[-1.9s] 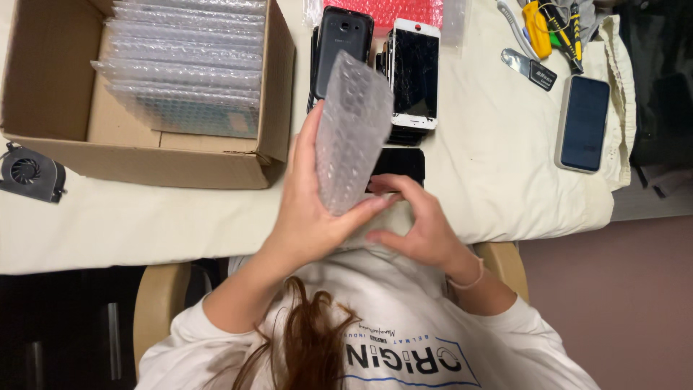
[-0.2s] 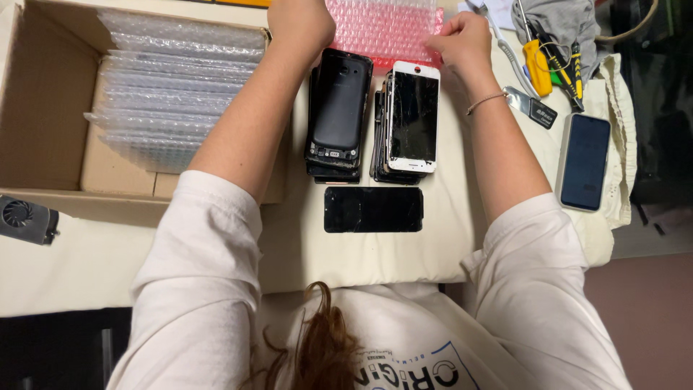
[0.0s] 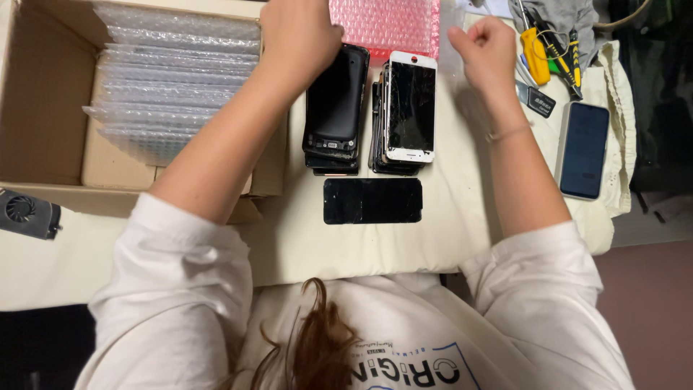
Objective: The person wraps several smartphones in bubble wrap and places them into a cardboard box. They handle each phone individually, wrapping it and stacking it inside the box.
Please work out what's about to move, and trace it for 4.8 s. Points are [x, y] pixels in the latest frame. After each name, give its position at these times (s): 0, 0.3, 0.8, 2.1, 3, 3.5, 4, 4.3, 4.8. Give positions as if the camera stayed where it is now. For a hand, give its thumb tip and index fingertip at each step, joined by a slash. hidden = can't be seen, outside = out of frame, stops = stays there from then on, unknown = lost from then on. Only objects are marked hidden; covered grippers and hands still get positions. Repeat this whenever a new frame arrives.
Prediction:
clear bubble wrap pouch: [384, 22] [381, 39] stops
black phone screen: [372, 200] [379, 204] [386, 210] [378, 196] [415, 106] [412, 109] [410, 108] [403, 108] [405, 111]
left hand: [339, 37]/[329, 9] [350, 216]/[356, 189] [356, 236]/[351, 204] [359, 223]/[367, 219] [390, 148]/[391, 126] [390, 154]/[393, 137] [396, 132]/[376, 105] [387, 134]/[372, 106] [350, 164]/[341, 129]
right hand: [451, 34]/[472, 48] [448, 196]/[446, 186] [424, 210]/[437, 191] [391, 216]/[388, 210] [433, 138]/[435, 127] [432, 144]/[438, 126] [428, 114]/[435, 88] [421, 114]/[428, 87] [445, 106]/[432, 86]

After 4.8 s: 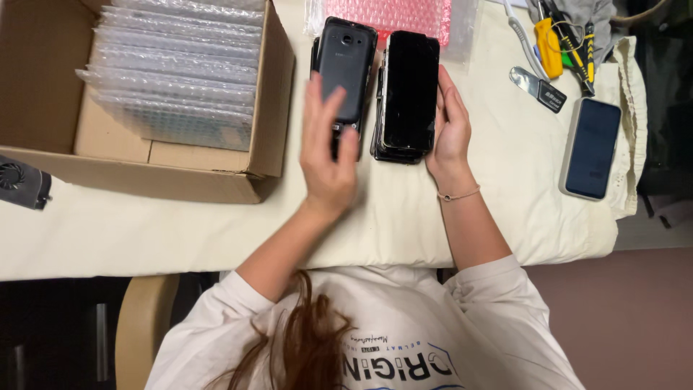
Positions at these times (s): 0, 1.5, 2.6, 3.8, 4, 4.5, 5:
clear bubble wrap pouch: [169, 113] [169, 113] [171, 121] [375, 154] [368, 181] [358, 176] [363, 186]
gold-framed cracked phone screen: hidden hidden hidden [377, 154] [366, 174] [358, 170] [368, 179]
left hand: [353, 138]/[345, 101] [322, 68]/[326, 42] [152, 115]/[149, 108] [371, 236]/[377, 120] [386, 211]/[397, 130] [358, 209]/[392, 129] [329, 221]/[345, 129]
right hand: [452, 88]/[440, 67] [432, 86]/[432, 58] [219, 113]/[219, 120] [399, 151]/[409, 127] [461, 176]/[466, 162] [395, 181]/[398, 172] [413, 184]/[409, 180]

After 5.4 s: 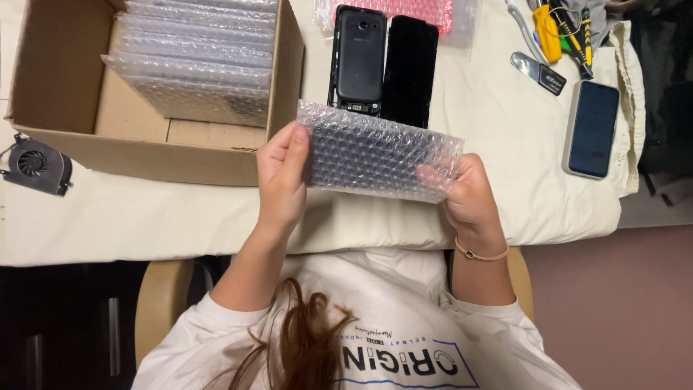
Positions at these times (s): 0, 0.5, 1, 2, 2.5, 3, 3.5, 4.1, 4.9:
clear bubble wrap pouch: [378, 152] [361, 153] [224, 109] [374, 149] outside outside stops
gold-framed cracked phone screen: [378, 155] [390, 157] [409, 156] [375, 190] [375, 190] [375, 190] [375, 181] [385, 180] [425, 162]
left hand: [295, 130]/[319, 123] [296, 136]/[310, 133] [149, 127]/[157, 111] [320, 161]/[318, 139] [341, 159]/[344, 161] [339, 166]/[341, 166] [352, 185]/[342, 153] [354, 190]/[352, 150] [388, 197]/[386, 176]
right hand: [416, 168]/[418, 172] [434, 160]/[430, 172] [448, 171]/[446, 181] [432, 157]/[438, 149] outside/[471, 5] outside [432, 181]/[439, 195] [425, 192]/[439, 184] [433, 183]/[437, 176]

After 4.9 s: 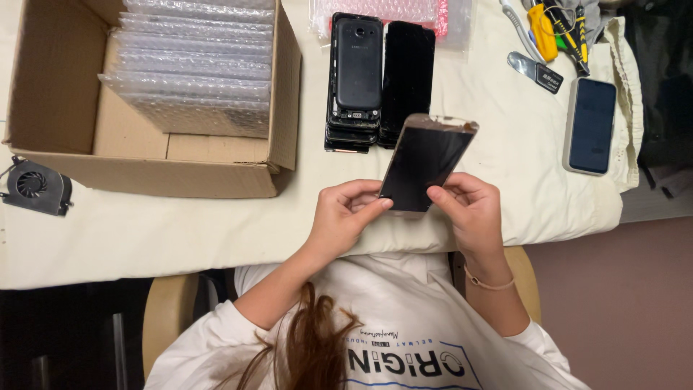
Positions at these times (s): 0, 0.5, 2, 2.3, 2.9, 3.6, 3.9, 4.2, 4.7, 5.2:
gold-framed cracked phone screen: [426, 166] [417, 69] [408, 72] stops
bubble wrap pouch with white label: [187, 106] [187, 106] [215, 108] [208, 114] [366, 165] [400, 164] [387, 180] [378, 179] [356, 179] [335, 206]
cracked black phone screen: hidden hidden [204, 119] [196, 125] [335, 187] [398, 172] [390, 184] [384, 183] [403, 185] [469, 168]
left hand: [391, 202]/[388, 182] [365, 200]/[365, 175] [196, 131]/[209, 121] [183, 117]/[192, 128] [336, 156]/[342, 125] [399, 234]/[376, 134] [374, 203]/[375, 152] [355, 202]/[374, 153] [332, 209]/[356, 149] [318, 238]/[312, 171]
right hand: [435, 186]/[438, 179] [434, 75]/[434, 75] [357, 165]/[356, 163] [356, 173]/[353, 171] [405, 164]/[411, 142] [426, 179]/[420, 161] [456, 187]/[459, 179] [439, 192]/[444, 179] [447, 173]/[443, 179] [511, 170]/[507, 173]

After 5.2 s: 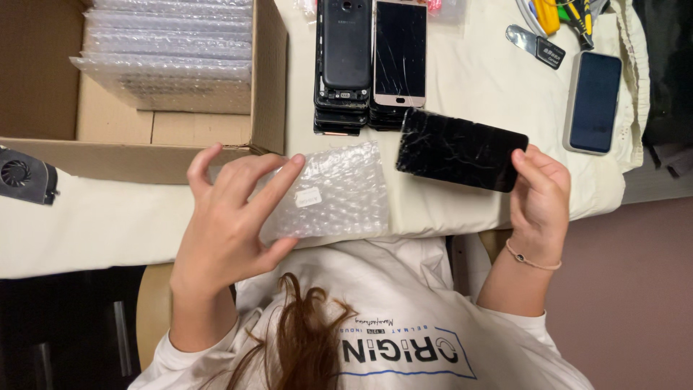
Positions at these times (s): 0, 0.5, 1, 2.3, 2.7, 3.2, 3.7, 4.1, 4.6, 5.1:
bubble wrap pouch with white label: [319, 193] [284, 179] [312, 186] outside outside outside stops
cracked black phone screen: [461, 151] [375, 169] [375, 158] [375, 158] [375, 158] [360, 158] [367, 173] [403, 149] [352, 53] [338, 41]
left hand: [303, 226]/[296, 156] [279, 220]/[245, 146] [325, 222]/[305, 149] outside outside [328, 195]/[330, 147] [311, 186]/[309, 165] [353, 208]/[353, 194] [330, 129]/[327, 118] [315, 101]/[313, 93]
right hand: [509, 153]/[506, 156] [410, 157]/[420, 174] [416, 157]/[417, 154] outside outside [426, 172]/[423, 163] [421, 171]/[427, 147] [449, 91]/[458, 85] outside outside

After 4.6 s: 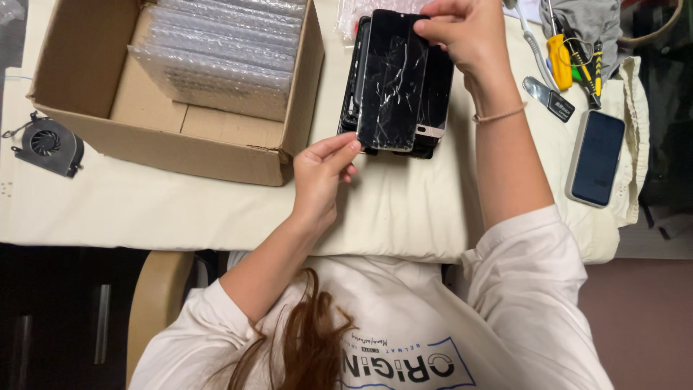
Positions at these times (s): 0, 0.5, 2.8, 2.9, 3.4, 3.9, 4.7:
cracked black phone screen: [392, 81] [377, 68] [366, 52] stops
clear bubble wrap pouch: [212, 86] [212, 86] [220, 65] [257, 67] [372, 118] [382, 149] [355, 165]
black phone display panel: hidden hidden [217, 58] [251, 57] [372, 117] [378, 152] [417, 174]
left hand: [359, 146]/[357, 136] [348, 119]/[346, 111] unknown
right hand: [416, 31]/[424, 17] [396, 27]/[404, 20] [308, 82]/[313, 74] [338, 89]/[350, 78] [385, 168]/[389, 161] [453, 174]/[454, 164] [460, 179]/[453, 163]

